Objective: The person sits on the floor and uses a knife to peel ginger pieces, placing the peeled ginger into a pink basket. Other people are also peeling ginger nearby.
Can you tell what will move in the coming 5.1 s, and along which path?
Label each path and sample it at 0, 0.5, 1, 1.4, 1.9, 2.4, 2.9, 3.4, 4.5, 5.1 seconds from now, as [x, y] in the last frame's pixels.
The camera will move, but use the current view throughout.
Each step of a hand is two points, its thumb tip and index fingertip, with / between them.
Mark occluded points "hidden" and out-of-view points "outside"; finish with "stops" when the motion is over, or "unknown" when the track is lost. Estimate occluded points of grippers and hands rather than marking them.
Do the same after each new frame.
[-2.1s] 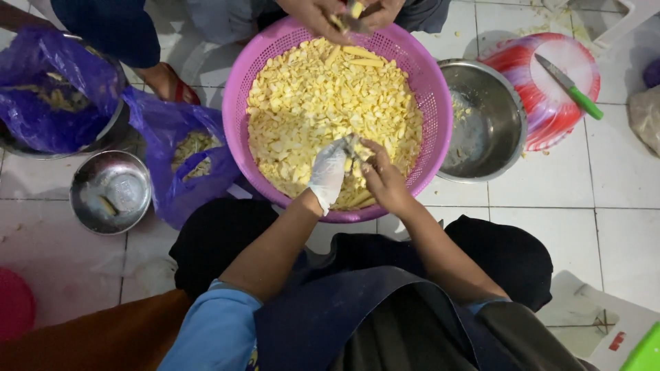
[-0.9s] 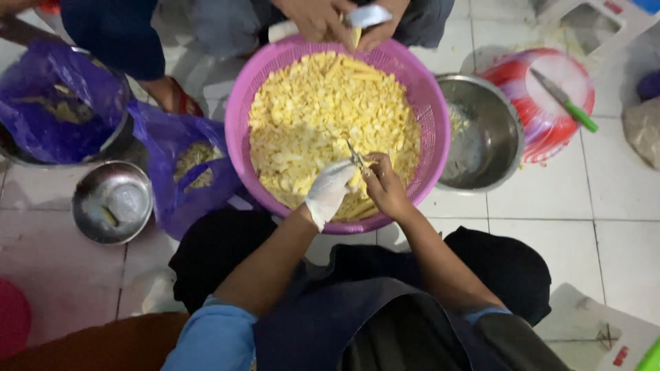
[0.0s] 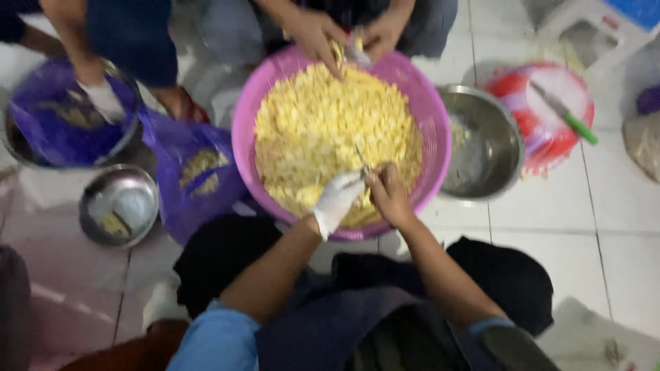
small knife with brown wooden handle: [369, 176] [361, 188] [364, 189] [364, 189] [368, 191] [370, 184] [367, 186] [369, 191] [397, 184] [392, 182]
pale yellow ginger piece: [361, 182] [352, 171] [352, 169] [352, 167] [359, 170] [365, 179] [358, 171] [357, 171] hidden hidden
left hand: [366, 182]/[362, 173] [352, 169]/[352, 161] [356, 168]/[352, 160] [356, 170]/[350, 162] [362, 167]/[358, 159] [369, 176]/[367, 168] [360, 169]/[355, 162] [361, 168]/[354, 160] [373, 216]/[373, 210] [358, 167]/[356, 154]
right hand: [375, 176]/[375, 171] [366, 190]/[358, 170] [368, 184]/[364, 169] [367, 188]/[360, 168] [370, 182]/[365, 163] [372, 177]/[372, 168] [369, 185]/[362, 170] [370, 183]/[364, 168] [398, 173]/[393, 159] [394, 169]/[384, 157]

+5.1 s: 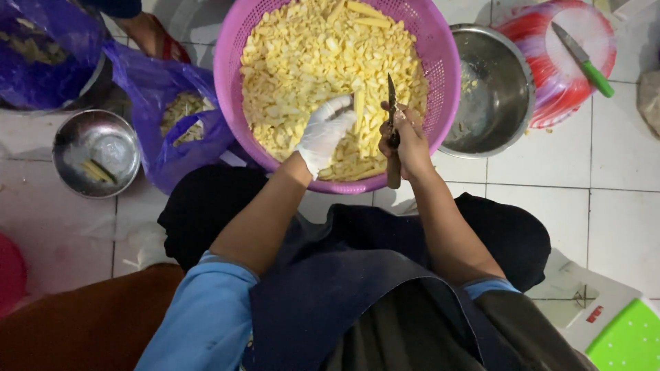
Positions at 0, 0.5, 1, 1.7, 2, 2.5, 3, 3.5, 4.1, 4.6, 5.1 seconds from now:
small knife with brown wooden handle: [393, 131] [364, 143] [365, 146] [369, 132] [360, 140] [355, 141] [358, 144] stops
pale yellow ginger piece: [359, 108] [343, 110] [348, 119] [358, 142] [348, 129] [345, 119] [346, 119] [344, 122] [346, 122] stops
left hand: [356, 113]/[355, 99] [348, 119]/[333, 96] [348, 116]/[349, 107] [359, 132]/[358, 119] [352, 126]/[350, 114] [344, 114]/[344, 107] [342, 115]/[344, 112] [349, 123]/[346, 115] [344, 116]/[342, 109] [353, 117]/[348, 110] [351, 122]/[347, 112]
right hand: [397, 116]/[386, 102] [367, 129]/[358, 118] [366, 139]/[361, 118] [371, 130]/[369, 119] [365, 138]/[361, 120] [363, 141]/[357, 120] [363, 138]/[359, 119] [362, 142]/[354, 119] [360, 142]/[353, 120] [362, 136]/[362, 116] [362, 139]/[355, 118]

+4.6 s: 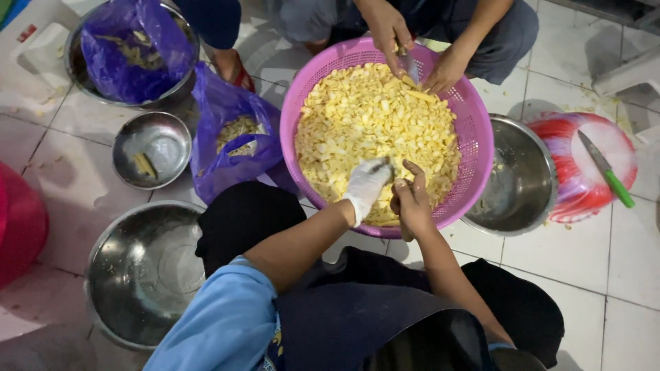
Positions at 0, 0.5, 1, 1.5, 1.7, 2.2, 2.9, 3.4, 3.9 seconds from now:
small knife with brown wooden handle: [398, 196] [396, 192] [403, 187] [397, 192] [399, 187] [405, 184] [398, 191] stops
left hand: [393, 167]/[390, 160] [391, 171]/[388, 162] [399, 180]/[396, 171] [388, 165]/[387, 156] [398, 175]/[395, 167] [398, 176]/[397, 168] [394, 169]/[393, 162] [397, 178]/[394, 170] [394, 168]/[393, 158]

